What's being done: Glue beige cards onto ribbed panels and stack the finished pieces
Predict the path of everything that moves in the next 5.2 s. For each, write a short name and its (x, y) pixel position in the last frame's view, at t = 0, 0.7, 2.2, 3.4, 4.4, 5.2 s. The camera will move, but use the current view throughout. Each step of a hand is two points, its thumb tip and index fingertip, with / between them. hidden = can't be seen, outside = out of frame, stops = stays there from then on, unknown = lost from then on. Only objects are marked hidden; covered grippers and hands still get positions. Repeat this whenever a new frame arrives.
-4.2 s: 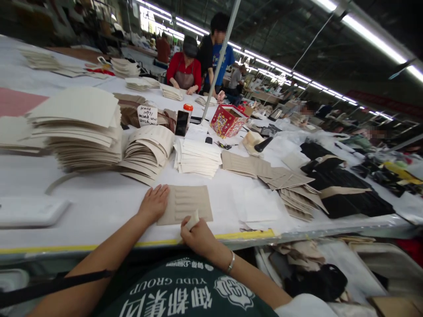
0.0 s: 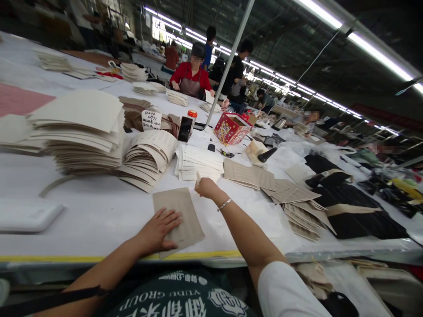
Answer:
cream flat creasing stick: (198, 179) (206, 203) (198, 194) (193, 202) (185, 193) (192, 223)
right hand: (196, 187)/(196, 190) (201, 211)/(199, 215) (195, 200)/(194, 204) (188, 205)/(187, 209) (182, 200)/(181, 204) (183, 224)/(181, 232)

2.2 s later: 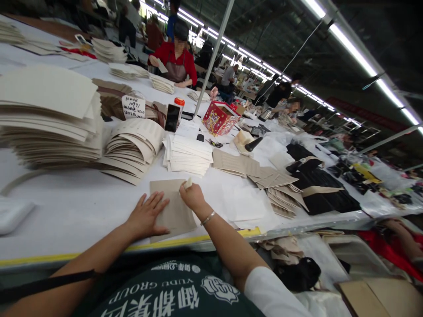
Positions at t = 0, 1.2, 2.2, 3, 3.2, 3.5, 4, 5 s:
cream flat creasing stick: (188, 184) (182, 192) (173, 184) (181, 213) (166, 185) (167, 209) (160, 201) (171, 222)
left hand: (167, 231)/(168, 201) (169, 231)/(167, 199) (170, 230)/(164, 196) (157, 230)/(157, 195) (158, 230)/(157, 194) (154, 225)/(156, 194) (153, 218)/(155, 193) (145, 199)/(156, 193)
right hand: (184, 190)/(183, 194) (178, 195)/(177, 199) (171, 191)/(170, 194) (173, 214)/(171, 221) (163, 191)/(163, 197) (163, 209)/(163, 211) (156, 203)/(158, 203) (160, 227)/(159, 237)

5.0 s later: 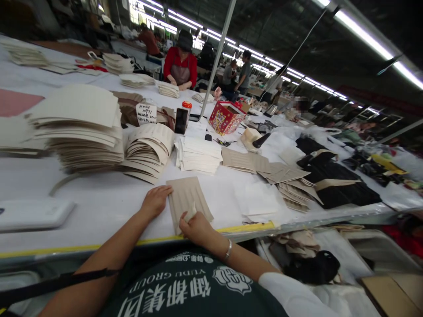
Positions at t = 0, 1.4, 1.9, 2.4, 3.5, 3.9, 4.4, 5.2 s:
beige-covered ribbed panel: (189, 203) (204, 203) (252, 149) (242, 157) stops
cream flat creasing stick: (190, 213) (233, 207) (281, 156) (259, 150) (223, 173) (231, 178) stops
cream ribbed panel: hidden hidden (173, 127) (173, 127) (178, 171) (196, 211) (216, 198) (216, 198)
beige adhesive card: hidden hidden (201, 144) (201, 144) (201, 144) (201, 144) (195, 145) (194, 174)
right hand: (181, 219)/(180, 227) (223, 205)/(219, 204) (272, 156)/(267, 158) (259, 154)/(257, 156) (227, 177)/(229, 175) (204, 186)/(201, 182) (196, 144)/(197, 145) (191, 198)/(192, 196)

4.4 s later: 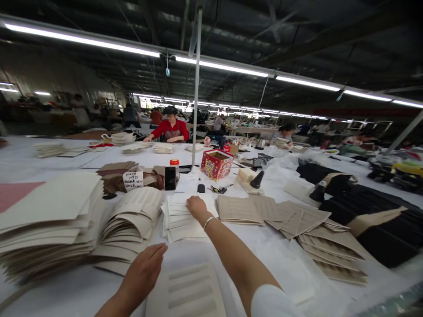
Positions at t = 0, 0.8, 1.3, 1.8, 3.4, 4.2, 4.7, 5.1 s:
beige adhesive card: (185, 207) (180, 256) (177, 271) (176, 274) outside (198, 290) (193, 307) (190, 310)
white backing sheet: hidden hidden hidden hidden (285, 279) (297, 289) stops
left hand: (159, 260)/(167, 249) (171, 283)/(168, 297) outside outside (147, 278)/(142, 283) (183, 267)/(182, 278) (164, 316)/(158, 265) outside/(163, 303)
right hand: (187, 206)/(188, 205) (175, 305)/(178, 300) outside outside (320, 269)/(317, 265) (199, 314)/(200, 280) (232, 307)/(223, 278) (228, 310)/(223, 296)

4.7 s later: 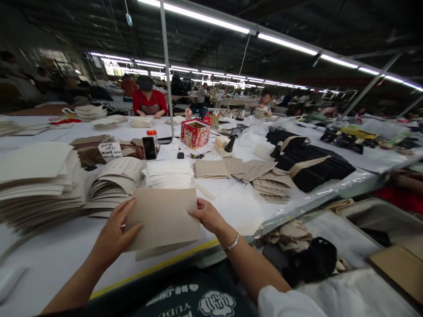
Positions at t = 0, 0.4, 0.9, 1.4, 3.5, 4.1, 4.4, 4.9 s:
beige adhesive card: (163, 217) (165, 224) (170, 224) (170, 222) (170, 220) (170, 221) (169, 224) (171, 226)
left hand: (142, 223)/(136, 201) (148, 232)/(146, 225) (160, 234)/(153, 224) (161, 232)/(155, 225) (161, 231)/(154, 226) (163, 231)/(156, 226) (158, 236)/(152, 227) (153, 242)/(151, 231)
right hand: (189, 213)/(187, 204) (191, 221)/(189, 216) (198, 231)/(198, 228) (197, 228)/(198, 226) (199, 225)/(197, 224) (197, 226)/(195, 224) (197, 227)/(196, 225) (197, 228)/(196, 228)

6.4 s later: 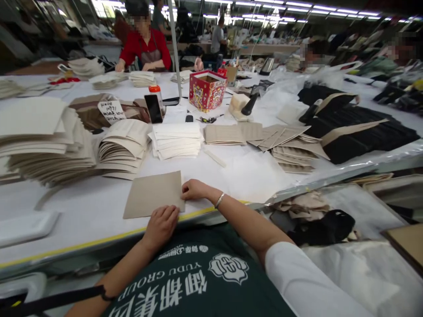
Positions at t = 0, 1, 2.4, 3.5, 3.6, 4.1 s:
beige adhesive card: (155, 195) (147, 199) (164, 185) (133, 202) stops
left hand: (176, 218)/(181, 210) (186, 214)/(183, 211) (180, 202)/(182, 202) (159, 230)/(161, 215) (149, 229)/(151, 217) (156, 226)/(158, 218)
right hand: (183, 197)/(185, 198) (184, 190)/(184, 192) (187, 173)/(185, 175) (171, 222)/(166, 218) (173, 222)/(166, 216) (189, 211)/(182, 210)

